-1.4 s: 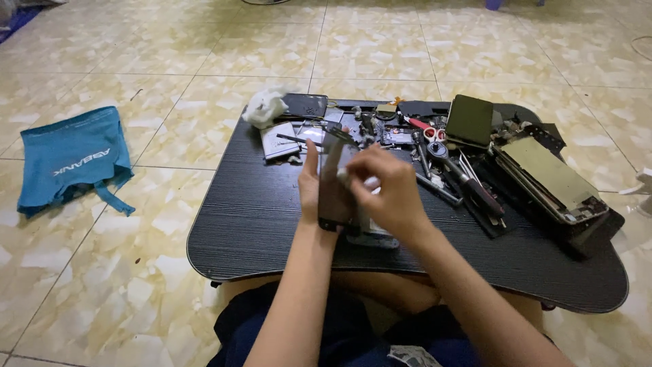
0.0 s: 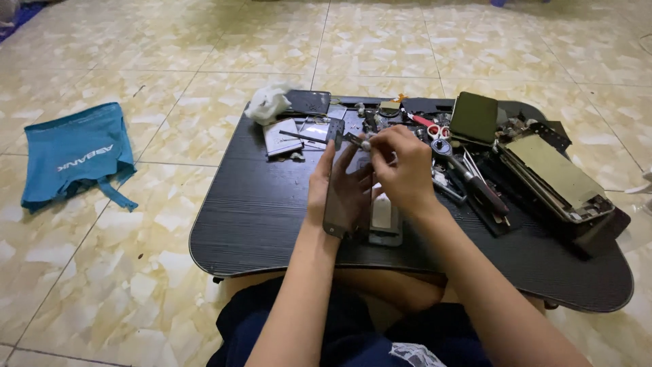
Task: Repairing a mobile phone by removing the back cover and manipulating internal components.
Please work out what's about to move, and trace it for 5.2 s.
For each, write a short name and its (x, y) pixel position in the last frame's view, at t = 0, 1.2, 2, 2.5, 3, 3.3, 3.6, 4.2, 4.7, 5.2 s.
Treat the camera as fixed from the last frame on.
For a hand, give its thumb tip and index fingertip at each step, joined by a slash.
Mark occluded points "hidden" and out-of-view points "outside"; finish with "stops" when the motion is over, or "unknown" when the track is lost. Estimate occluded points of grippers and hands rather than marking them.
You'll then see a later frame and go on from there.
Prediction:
dark translucent phone screen panel: (344, 181) (328, 178) (380, 187) (366, 170) (357, 163) (362, 162) (483, 117) stops
small cotton ball: (365, 146) (353, 197) (407, 167) (408, 164) (365, 185) (351, 183) (349, 179) (398, 148) (414, 140) (436, 163)
left hand: (330, 138)/(361, 137) (284, 128)/(307, 130) (364, 155)/(366, 149) (334, 142)/(341, 137) (340, 136)/(341, 132) (344, 138)/(343, 134) (352, 149)/(347, 139) (344, 141)/(344, 134) (341, 134)/(341, 129) (338, 136)/(336, 131)
right hand: (372, 149)/(370, 145) (362, 202)/(355, 187) (415, 170)/(409, 165) (418, 167)/(409, 161) (373, 185)/(365, 178) (361, 184)/(354, 178) (358, 179)/(351, 173) (402, 151)/(400, 143) (424, 143)/(420, 136) (433, 129)/(434, 123)

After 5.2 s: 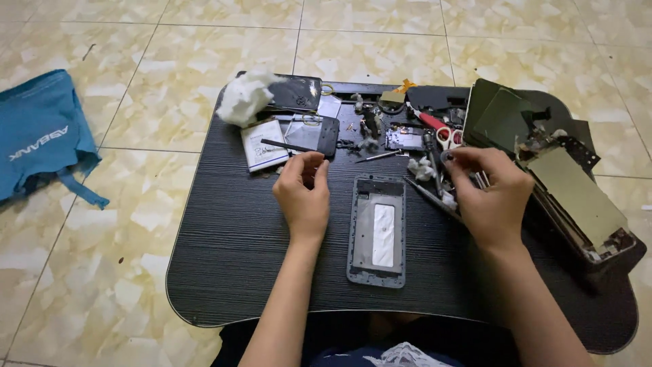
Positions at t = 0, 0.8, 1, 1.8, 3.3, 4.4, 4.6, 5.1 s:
gray precision screwdriver: (435, 201) (452, 205) (450, 199) (408, 118) (272, 75) (305, 77) (303, 72) (297, 77)
large white cotton wad: (246, 98) (246, 98) (246, 98) (246, 98) (242, 90) (237, 91) stops
left hand: (326, 163)/(323, 157) (326, 165)/(324, 160) (325, 164)/(324, 159) (271, 111)/(267, 112) (237, 114)/(238, 97) (231, 110)/(215, 99) (255, 114)/(223, 92) (241, 115)/(230, 102)
right hand: (447, 159)/(449, 155) (435, 178)/(437, 179) (466, 168)/(457, 168) (390, 116)/(397, 133) (250, 103)/(257, 96) (288, 114)/(307, 81) (281, 103)/(303, 77) (279, 110)/(301, 81)

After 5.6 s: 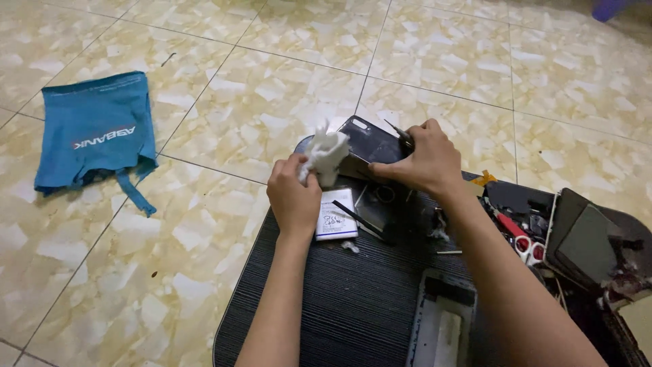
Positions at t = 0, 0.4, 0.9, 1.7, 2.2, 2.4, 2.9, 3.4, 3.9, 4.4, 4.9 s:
gray precision screwdriver: (403, 136) (436, 151) (459, 205) (378, 260) (391, 269) (442, 282) (529, 314) (535, 312) (528, 313) (528, 301) (520, 297)
large white cotton wad: (325, 154) (334, 164) (330, 166) (327, 157) stops
black phone back cover: (377, 145) (399, 154) (416, 203) (338, 257) (339, 272) (334, 272) (321, 272) stops
left hand: (311, 176)/(308, 161) (337, 195)/(321, 176) (324, 192)/(310, 161) (267, 252)/(268, 254) (285, 263)/(282, 253) (309, 266)/(309, 254) (335, 296)/(336, 275) (347, 297)/(344, 278) (347, 295)/(353, 275) (357, 255)/(350, 239) (371, 270)/(354, 243)
right hand: (370, 168)/(406, 145) (395, 179)/(434, 160) (413, 239)/(457, 209) (334, 312)/(372, 257) (348, 314)/(380, 258) (417, 286)/(422, 267) (521, 329)/(540, 300) (531, 322)/(548, 303) (522, 323)/(537, 301) (518, 316)/(538, 294) (516, 311)/(531, 291)

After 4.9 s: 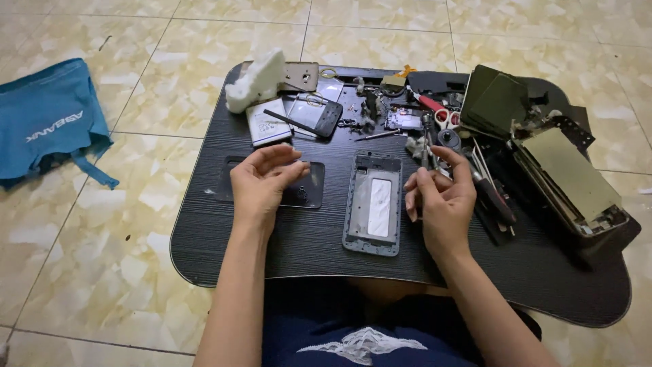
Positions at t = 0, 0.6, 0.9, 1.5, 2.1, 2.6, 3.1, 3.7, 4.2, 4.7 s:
gray precision screwdriver: (426, 156) (438, 149) (426, 145) (430, 145) (432, 148) (443, 147) (452, 148) (454, 146) (458, 147) (459, 151)
left hand: (303, 165)/(287, 148) (336, 145)/(329, 143) (360, 145)/(353, 147) (371, 150)/(365, 154) (375, 154)/(367, 156) (352, 148)/(354, 153) (366, 166)/(359, 151) (369, 170)/(359, 145) (376, 172)/(371, 147) (366, 170)/(362, 147)
right hand: (424, 168)/(433, 148) (442, 152)/(416, 142) (414, 136)/(392, 134) (419, 133)/(401, 145) (425, 137)/(405, 151) (434, 136)/(412, 149) (441, 136)/(422, 148) (443, 134)/(424, 146) (449, 135)/(431, 147) (446, 140)/(430, 150)

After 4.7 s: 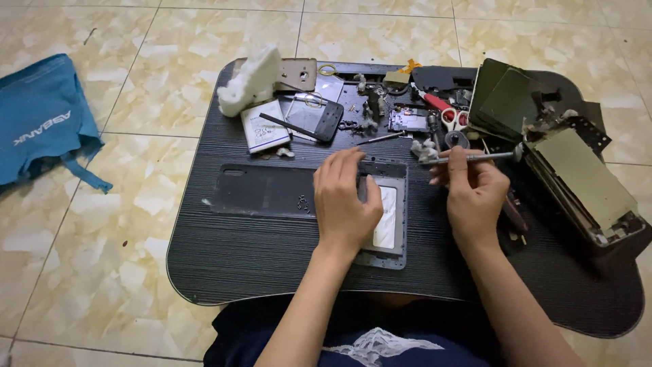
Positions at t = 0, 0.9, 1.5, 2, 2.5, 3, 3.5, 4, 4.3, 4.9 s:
gray precision screwdriver: (471, 158) (462, 169) (461, 170) (462, 169) (436, 135) (431, 135) (434, 132) (434, 149) (423, 152) (427, 146)
left hand: (369, 178)/(365, 154) (364, 179)/(362, 157) (363, 178)/(361, 156) (370, 181)/(366, 157) (374, 187)/(368, 160) (375, 185)/(369, 161) (373, 185)/(368, 161) (372, 183)/(367, 160) (391, 182)/(385, 157) (442, 152)/(432, 126)
right hand: (456, 146)/(438, 156) (449, 158)/(432, 168) (448, 159)/(432, 170) (447, 157)/(430, 168) (433, 122)/(420, 147) (423, 124)/(416, 152) (420, 126)/(417, 152) (411, 149)/(415, 160) (396, 159)/(411, 168) (411, 163)/(416, 169)

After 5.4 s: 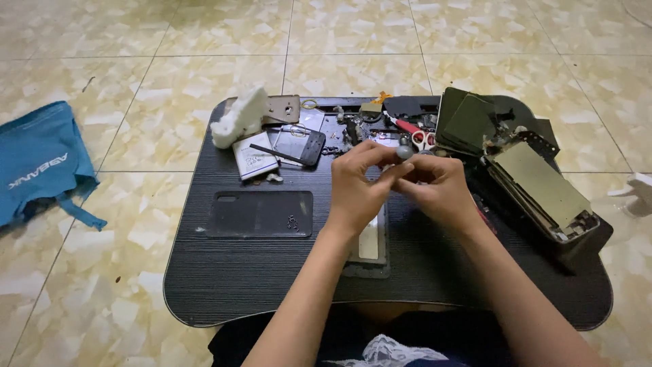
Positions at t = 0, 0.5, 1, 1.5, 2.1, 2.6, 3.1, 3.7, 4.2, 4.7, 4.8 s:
gray precision screwdriver: (402, 163) (403, 157) (402, 176) (417, 173) (407, 167) (404, 175) (395, 173) (391, 168) (397, 171) (397, 166) (400, 165)
left hand: (410, 164)/(407, 154) (410, 164)/(406, 154) (381, 224)/(388, 178) (386, 223)/(374, 180) (386, 223)/(372, 181) (383, 228)/(371, 187) (404, 180)/(391, 166) (391, 169)/(389, 163) (403, 182)/(403, 169) (403, 176)/(400, 170) (404, 175)/(401, 168)
right hand: (389, 180)/(392, 181) (391, 185)/(394, 183) (394, 189)/(393, 182) (392, 189)/(397, 181) (392, 180)/(401, 186) (385, 173)/(406, 200) (389, 177)/(399, 203) (386, 197)/(396, 191) (391, 194)/(386, 191) stops

